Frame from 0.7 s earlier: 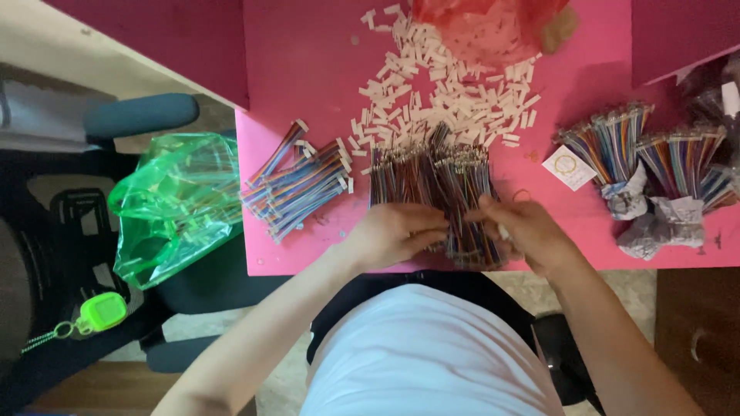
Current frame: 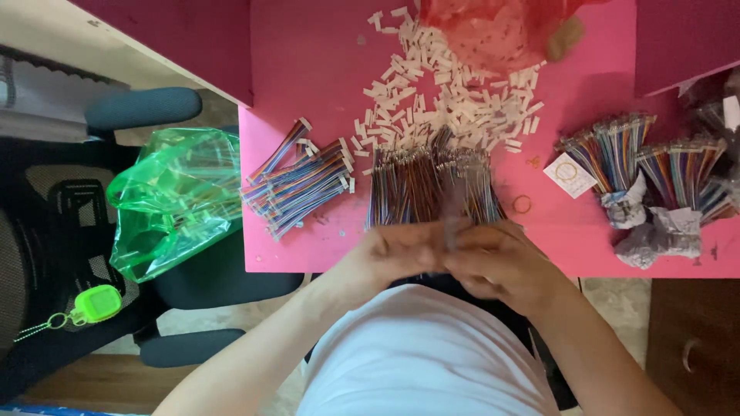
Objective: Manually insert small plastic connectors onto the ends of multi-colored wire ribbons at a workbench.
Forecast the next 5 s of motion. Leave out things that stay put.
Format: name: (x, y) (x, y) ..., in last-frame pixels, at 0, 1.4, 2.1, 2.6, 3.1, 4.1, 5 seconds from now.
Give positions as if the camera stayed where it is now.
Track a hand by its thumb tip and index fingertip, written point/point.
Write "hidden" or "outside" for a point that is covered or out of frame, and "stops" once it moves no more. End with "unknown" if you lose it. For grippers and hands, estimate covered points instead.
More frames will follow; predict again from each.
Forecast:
multi-colored wire ribbon: (451, 220) (417, 255) (416, 239) (395, 242) (392, 246) (374, 256) (372, 255)
small white plastic connector: hidden hidden hidden (446, 189) (449, 204) (452, 240) (449, 235)
handful of white plastic connectors: hidden hidden hidden (487, 218) (473, 244) (496, 251) (497, 242)
left hand: (433, 255)/(456, 227) (453, 209)/(460, 217) (452, 191)/(464, 204) (435, 198)/(444, 207) (437, 212)/(449, 220) (433, 248)/(433, 261) (435, 245)/(431, 257)
right hand: (454, 257)/(460, 271) (473, 179)/(460, 200) (471, 172)/(460, 178) (479, 192)/(466, 185) (461, 213)/(449, 212) (469, 241)/(449, 232) (463, 239)/(447, 229)

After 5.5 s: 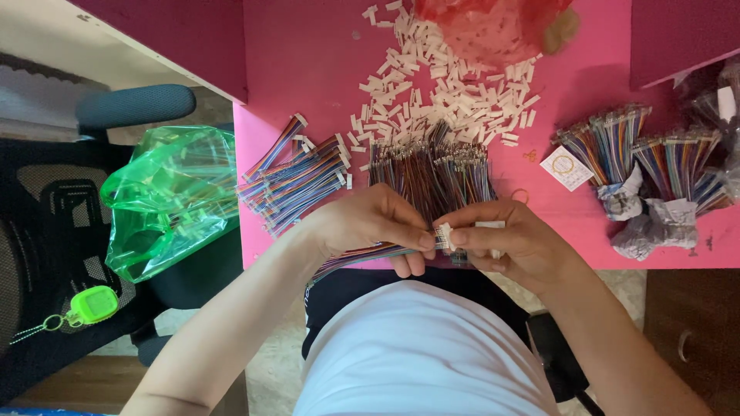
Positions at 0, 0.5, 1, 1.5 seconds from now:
handful of white plastic connectors: (491, 233) (490, 224) (473, 230) (485, 224)
left hand: (429, 242)/(429, 255) (432, 245)/(427, 256) (423, 248)/(415, 260) (426, 228)/(427, 236)
right hand: (460, 236)/(443, 228) (458, 232)/(443, 225) (433, 242)/(430, 235) (446, 231)/(441, 225)

